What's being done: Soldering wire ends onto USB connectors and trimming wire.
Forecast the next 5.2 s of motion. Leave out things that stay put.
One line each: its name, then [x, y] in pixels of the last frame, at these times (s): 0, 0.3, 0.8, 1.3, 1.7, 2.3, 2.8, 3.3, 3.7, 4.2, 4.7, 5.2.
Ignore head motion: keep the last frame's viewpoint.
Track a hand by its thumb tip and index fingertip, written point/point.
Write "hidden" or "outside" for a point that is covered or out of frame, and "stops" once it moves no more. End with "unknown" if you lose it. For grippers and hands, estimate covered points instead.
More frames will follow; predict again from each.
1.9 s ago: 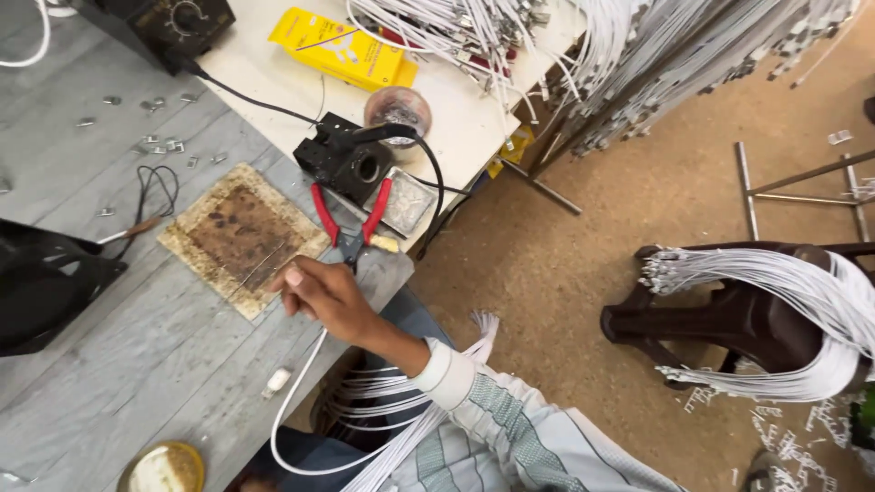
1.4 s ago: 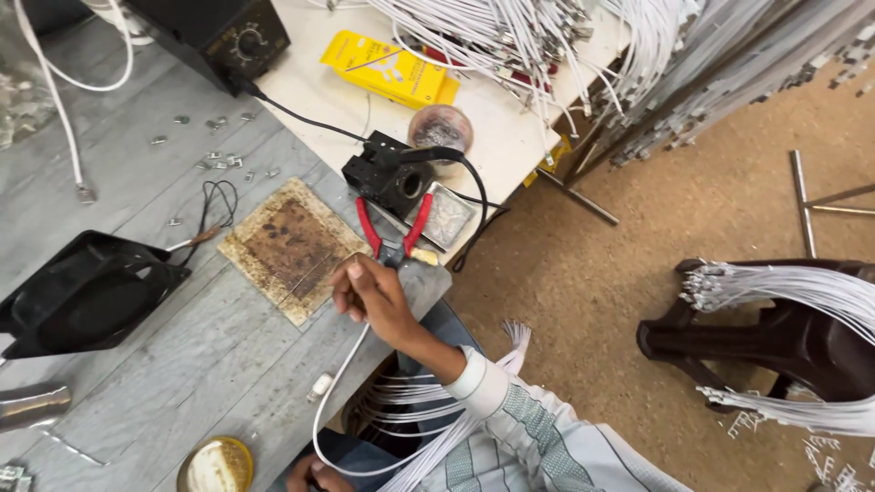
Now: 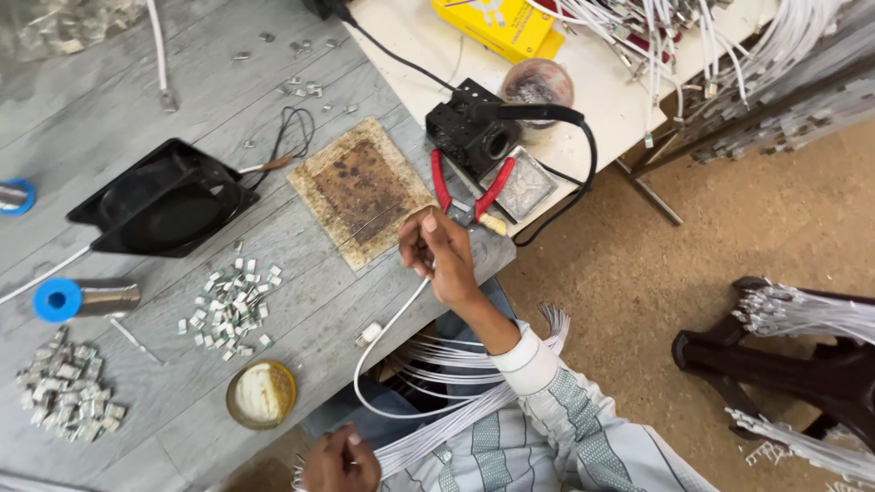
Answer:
white cable with stripped end: [360, 369] [357, 382] [360, 404] [360, 405] [362, 399] [362, 397] [356, 387] [356, 386] [354, 386] [347, 387] [381, 334] [399, 380]
small USB connector: hidden hidden hidden hidden hidden hidden hidden hidden hidden [274, 264] [346, 349] [363, 337]
thin solder wire: [390, 223] [391, 220] [374, 234] [346, 269] [344, 284] [341, 291] [330, 288] [323, 278] [330, 271] [292, 292] stops
left hand: [347, 433]/[348, 426] [230, 399]/[224, 394] [176, 386]/[174, 357] [165, 387]/[165, 364] [249, 365]/[222, 334] [258, 350]/[233, 332] [230, 347]/[236, 338] [247, 341]/[259, 312] [242, 347]/[251, 333] [281, 267]/[261, 265] [352, 348]/[338, 355] [363, 346]/[352, 337]
right hand: [434, 218]/[408, 238] [394, 232]/[382, 223] [377, 265]/[355, 247] [371, 271]/[352, 265] [382, 270]/[362, 268] [384, 268]/[362, 272] [389, 263]/[353, 268] [379, 251]/[353, 252] [375, 246]/[355, 244] [370, 243]/[366, 235] [396, 260]/[384, 262] [400, 333]/[392, 327]

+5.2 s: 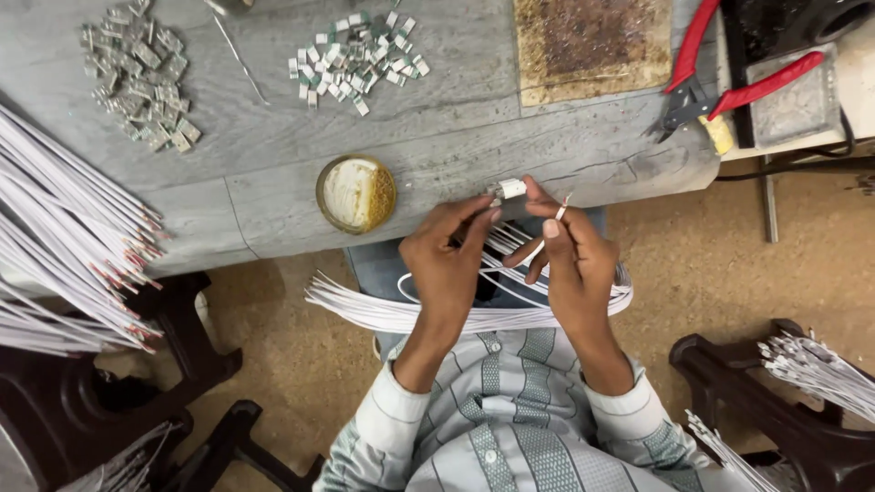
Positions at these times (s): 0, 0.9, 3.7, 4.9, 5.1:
white cable with stripped end: [517, 268] [502, 273] [372, 264] [425, 240] [428, 238]
black soldering iron: hidden hidden hidden [768, 248] [733, 317]
small USB connector: [495, 201] [492, 196] [478, 215] stops
left hand: [489, 210]/[482, 194] [481, 203]/[485, 187] [373, 259]/[390, 240] [459, 231]/[450, 217] [462, 232]/[455, 212]
right hand: [554, 220]/[533, 208] [536, 227]/[522, 224] [767, 141]/[772, 136] [693, 199]/[706, 187] [640, 255]/[665, 229]

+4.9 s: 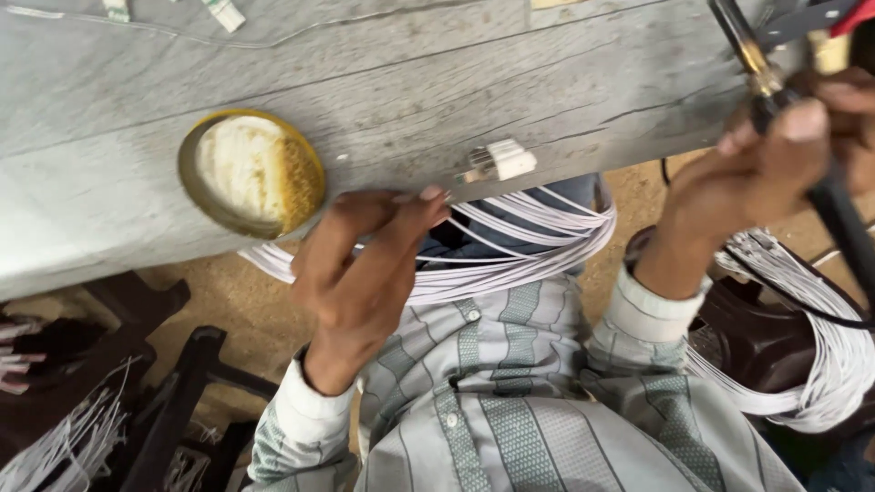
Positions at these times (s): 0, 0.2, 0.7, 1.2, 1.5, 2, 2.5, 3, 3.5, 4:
white cable with stripped end: [390, 232] [393, 227] [406, 221] [407, 219] [409, 220] [411, 214] [415, 212] [416, 214] [426, 205] [434, 207]
black soldering iron: [800, 150] [725, 245] [580, 299] [556, 302] [548, 307] [543, 304] [542, 302] [546, 304] [547, 304] [553, 306]
left hand: [442, 206]/[427, 194] [448, 210]/[436, 186] [449, 214]/[444, 189] [448, 214]/[444, 188] stops
right hand: [804, 130]/[822, 107] [716, 228]/[760, 186] [553, 300]/[605, 272] [537, 302]/[566, 280] [529, 301]/[554, 282] [520, 295]/[550, 284] [521, 292]/[551, 284] [523, 298]/[555, 285] [523, 303]/[563, 292] [529, 307]/[571, 295]

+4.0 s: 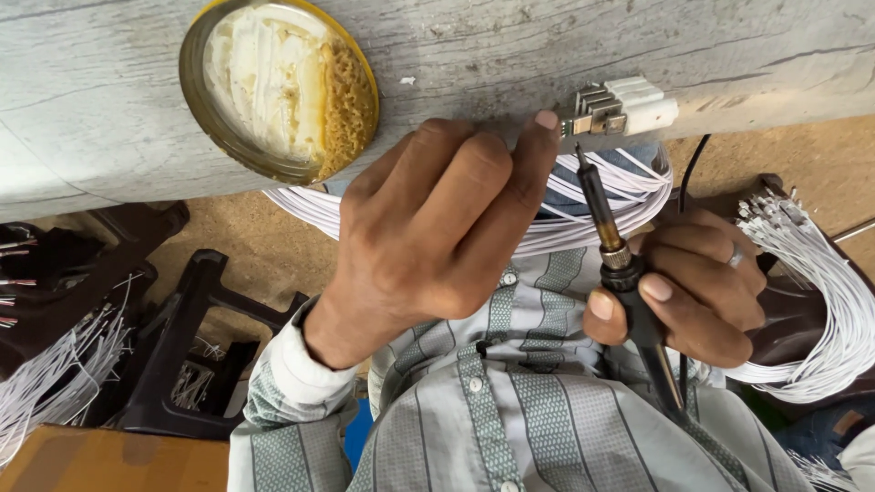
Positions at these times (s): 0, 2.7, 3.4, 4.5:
white cable with stripped end: hidden [363, 297] [372, 289] [377, 283]
red-handled wire cutters: hidden hidden [629, 278] [570, 278]
left hand: [515, 155]/[537, 120] [262, 461]/[246, 439] [533, 272]/[524, 272] [524, 284]/[513, 279]
right hand: [593, 290]/[661, 285] outside [624, 282]/[592, 267] [542, 270]/[533, 227]

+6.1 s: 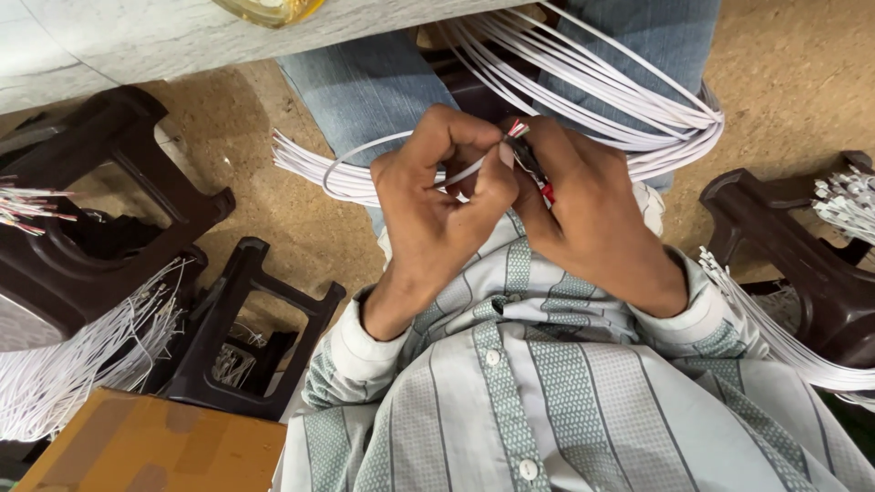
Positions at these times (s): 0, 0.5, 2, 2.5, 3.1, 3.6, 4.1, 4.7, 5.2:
white cable with stripped end: [369, 144] [371, 142] [392, 143] [376, 143] [533, 211] [517, 219] [514, 222] stops
left hand: [500, 146]/[491, 148] [505, 147]/[495, 143] [496, 184]/[535, 202] [518, 192]/[549, 180] [520, 166]/[466, 58] [506, 149]/[478, 118] [497, 162]/[471, 138] [497, 164]/[472, 143] [505, 174]/[478, 106]
right hand: [517, 172]/[519, 134] [519, 168]/[529, 150] [591, 70]/[569, 85] [554, 137]/[545, 115] [558, 161]/[555, 146] [532, 156]/[534, 146] [537, 161]/[535, 149] [529, 166]/[534, 153] [533, 175]/[533, 152]

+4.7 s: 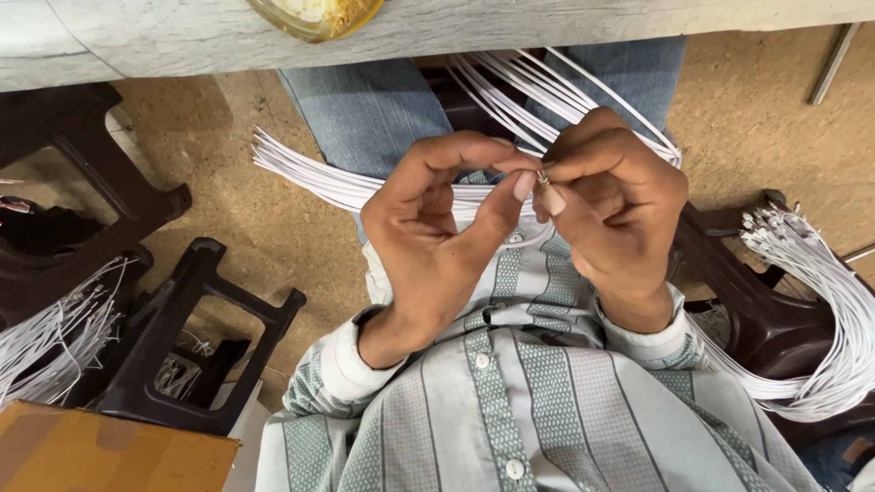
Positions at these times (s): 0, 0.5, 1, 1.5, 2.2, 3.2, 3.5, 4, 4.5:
white cable with stripped end: [530, 242] [533, 247] [535, 248] [508, 136] [530, 252] [539, 236] [519, 184] [561, 150] [555, 150]
small USB connector: hidden hidden hidden hidden hidden hidden hidden outside [570, 4]
left hand: [522, 184]/[502, 163] [532, 195]/[517, 129] [532, 189]/[519, 160] [539, 193]/[565, 166] [529, 188]/[518, 163] [527, 174]/[534, 142] outside outside [552, 18]/outside
right hand: [546, 188]/[553, 176] [551, 197]/[554, 175] [556, 198]/[560, 181] [544, 198]/[559, 183] [540, 204]/[550, 190] [566, 180]/[566, 172] [688, 83]/[681, 78] [702, 65]/[695, 58] [652, 81]/[662, 69]

